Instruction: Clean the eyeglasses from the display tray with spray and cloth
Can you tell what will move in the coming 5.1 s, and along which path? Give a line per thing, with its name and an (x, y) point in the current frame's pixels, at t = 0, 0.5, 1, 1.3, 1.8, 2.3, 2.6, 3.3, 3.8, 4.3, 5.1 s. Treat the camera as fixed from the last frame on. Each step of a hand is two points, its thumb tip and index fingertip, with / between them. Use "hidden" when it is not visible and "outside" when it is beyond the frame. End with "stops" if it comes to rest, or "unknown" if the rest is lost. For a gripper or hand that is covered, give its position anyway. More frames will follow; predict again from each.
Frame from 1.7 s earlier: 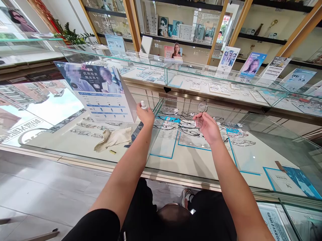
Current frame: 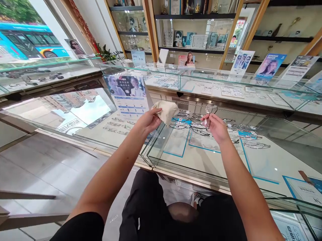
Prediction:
beige cleaning cloth: (166, 110) (193, 116) (192, 114) (192, 115) (196, 116) (194, 117) stops
thin dark-rimmed eyeglasses with tag: (208, 115) (209, 114) (202, 117) (198, 119) (196, 125) stops
left hand: (162, 109)/(161, 104) (186, 107)/(191, 107) (185, 105)/(193, 110) (194, 114)/(193, 112) (197, 114)/(197, 118) (196, 113)/(198, 121) (196, 118)/(198, 119) (198, 118)/(200, 119) (197, 116)/(200, 119) stops
right hand: (209, 116)/(206, 119) (208, 114)/(205, 119) (202, 117)/(200, 122) (198, 120)/(195, 124) (195, 122)/(193, 127) (194, 123)/(191, 129) (197, 122)/(195, 128) (197, 123)/(195, 128) (198, 122)/(196, 127) (197, 122)/(196, 128) (195, 122)/(194, 129)

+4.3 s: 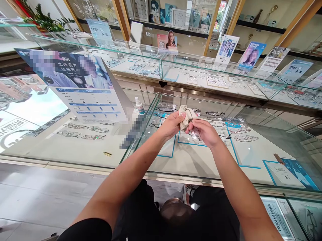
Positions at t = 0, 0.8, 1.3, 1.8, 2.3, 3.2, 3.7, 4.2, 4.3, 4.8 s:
beige cleaning cloth: (186, 117) (185, 117) (184, 117) (189, 127) stops
thin dark-rimmed eyeglasses with tag: (192, 126) (191, 126) (196, 118) (200, 114) stops
left hand: (189, 113)/(192, 119) (191, 114)/(191, 118) (183, 105)/(190, 112) (193, 117)/(199, 120) (194, 118)/(197, 122) (194, 116)/(193, 126) (195, 117)/(196, 117) (197, 120)/(196, 123) (195, 118)/(194, 124) (195, 119)/(193, 126)
right hand: (190, 123)/(189, 130) (188, 123)/(187, 132) (197, 117)/(193, 123) (200, 115)/(196, 119) (197, 116)/(192, 118) (195, 117)/(191, 119) (195, 117)/(195, 120) stops

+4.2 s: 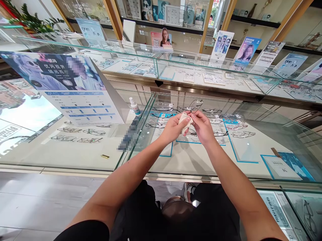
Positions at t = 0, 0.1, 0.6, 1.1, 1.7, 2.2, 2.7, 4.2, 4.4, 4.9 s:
beige cleaning cloth: (185, 123) (184, 122) (186, 124) (186, 124) (185, 123) (185, 122) (186, 124) (127, 123) (107, 129) (87, 149)
thin dark-rimmed eyeglasses with tag: (193, 110) (192, 110) (194, 111) (193, 111) (193, 111) (193, 111) (192, 110) (202, 111) (201, 113) (200, 151)
left hand: (193, 118)/(192, 121) (191, 116)/(190, 122) (190, 117)/(189, 125) (192, 121)/(190, 126) (190, 116)/(187, 127) (192, 117)/(189, 125) (194, 121)/(191, 124) (128, 110)/(126, 120) (111, 125)/(109, 132) (147, 145)/(144, 126)
right hand: (191, 115)/(191, 119) (191, 115)/(190, 120) (191, 115)/(191, 118) (191, 115)/(190, 118) (191, 116)/(190, 120) (191, 116)/(191, 119) (192, 115)/(191, 118) (207, 109)/(204, 112) (205, 112)/(203, 115) (200, 147)/(201, 147)

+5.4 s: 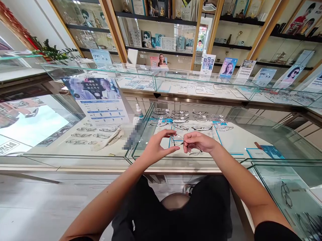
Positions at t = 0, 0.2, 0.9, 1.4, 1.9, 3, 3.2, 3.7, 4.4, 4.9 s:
thin dark-rimmed eyeglasses with tag: (182, 141) (182, 142) (188, 73) (186, 70) (186, 72) (187, 74) stops
left hand: (180, 148)/(176, 133) (178, 147)/(176, 135) (178, 79)/(168, 63) (179, 77)/(170, 61) (181, 78)/(169, 65) (182, 79)/(170, 67) stops
right hand: (185, 141)/(187, 145) (185, 141)/(187, 145) (215, 76)/(216, 69) (199, 82)/(206, 65) (199, 80)/(205, 68) (194, 82)/(201, 73) (195, 83)/(202, 73) (196, 81)/(203, 72) (197, 81)/(204, 71) (196, 83)/(201, 73)

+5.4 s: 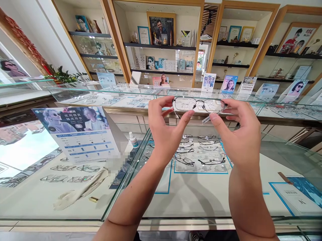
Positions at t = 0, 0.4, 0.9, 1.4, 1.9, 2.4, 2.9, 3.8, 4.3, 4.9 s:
thin dark-rimmed eyeglasses with tag: (199, 105) (196, 106) (182, 136) (178, 141) (174, 139) (174, 140) (176, 142) (184, 148) stops
left hand: (192, 112)/(176, 99) (190, 112)/(172, 100) (172, 138)/(159, 129) (173, 145)/(162, 138) (173, 146)/(163, 138) (173, 146)/(164, 137) (174, 147)/(165, 137) (181, 154)/(177, 142) stops
right hand: (213, 115)/(220, 101) (209, 117)/(217, 103) (211, 131)/(208, 129) (192, 144)/(192, 137) (190, 146)/(188, 138) (190, 147)/(184, 141) (193, 145)/(186, 141) (192, 144)/(189, 146) (186, 155)/(186, 153) (187, 153)/(187, 154)

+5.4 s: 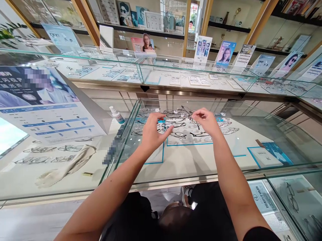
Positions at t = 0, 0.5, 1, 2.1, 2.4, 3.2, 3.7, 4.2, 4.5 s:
thin dark-rimmed eyeglasses with tag: (189, 116) (177, 124) (168, 124) (200, 124) (200, 127) (200, 127) (200, 127) hidden hidden
clear pale-rimmed eyeglasses: hidden hidden hidden (211, 119) (211, 119) (210, 117) (196, 106) (168, 112) (172, 114)
left hand: (172, 126)/(167, 118) (175, 125)/(175, 128) (170, 123)/(169, 126) (199, 123)/(199, 125) (200, 125)/(199, 126) (200, 120)/(200, 121) (193, 107)/(189, 110) (169, 113)/(167, 115) (172, 117)/(170, 119)
right hand: (192, 117)/(192, 118) (179, 122)/(177, 123) (169, 131)/(166, 124) (166, 162)/(164, 155) (169, 165)/(167, 156) (170, 165)/(165, 157) (172, 164)/(170, 152) (174, 122)/(181, 120) (176, 119)/(184, 118)

